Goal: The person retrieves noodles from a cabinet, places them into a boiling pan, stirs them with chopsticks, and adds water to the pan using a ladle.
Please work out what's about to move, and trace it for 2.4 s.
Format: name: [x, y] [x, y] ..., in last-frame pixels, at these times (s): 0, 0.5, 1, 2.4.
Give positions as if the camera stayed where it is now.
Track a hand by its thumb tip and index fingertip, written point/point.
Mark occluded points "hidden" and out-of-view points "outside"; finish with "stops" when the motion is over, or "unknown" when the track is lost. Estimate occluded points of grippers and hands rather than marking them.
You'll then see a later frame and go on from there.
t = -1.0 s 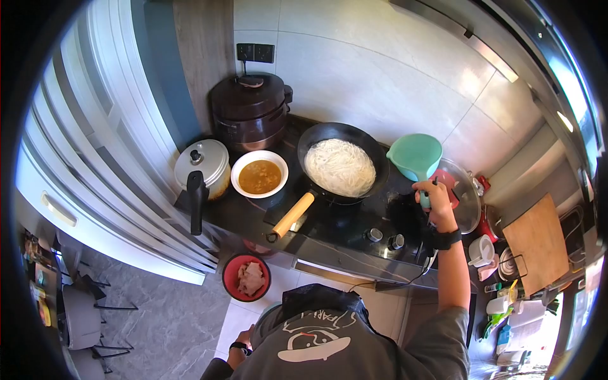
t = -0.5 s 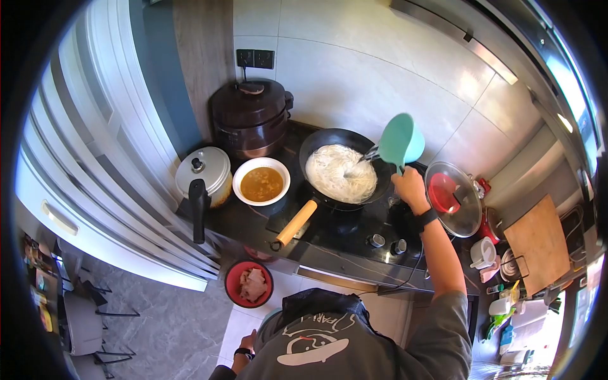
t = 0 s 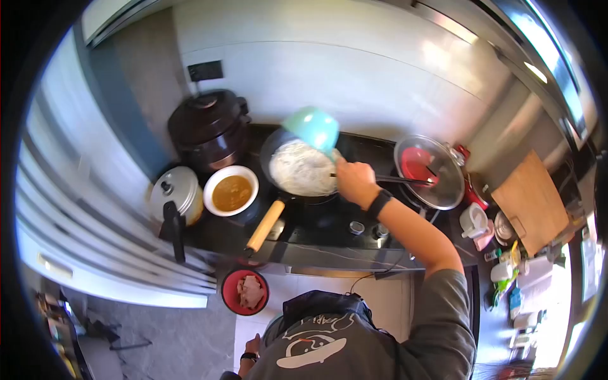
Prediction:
teal plastic water ladle: [313, 130] [500, 166] [519, 286] [497, 220]
left hand: [261, 336]/[259, 344] [279, 332]/[274, 334] [303, 330]/[298, 331] [320, 363]/[319, 366]
right hand: [345, 177]/[346, 169] [485, 207]/[482, 211] [499, 305]/[493, 308] [479, 262]/[475, 259]

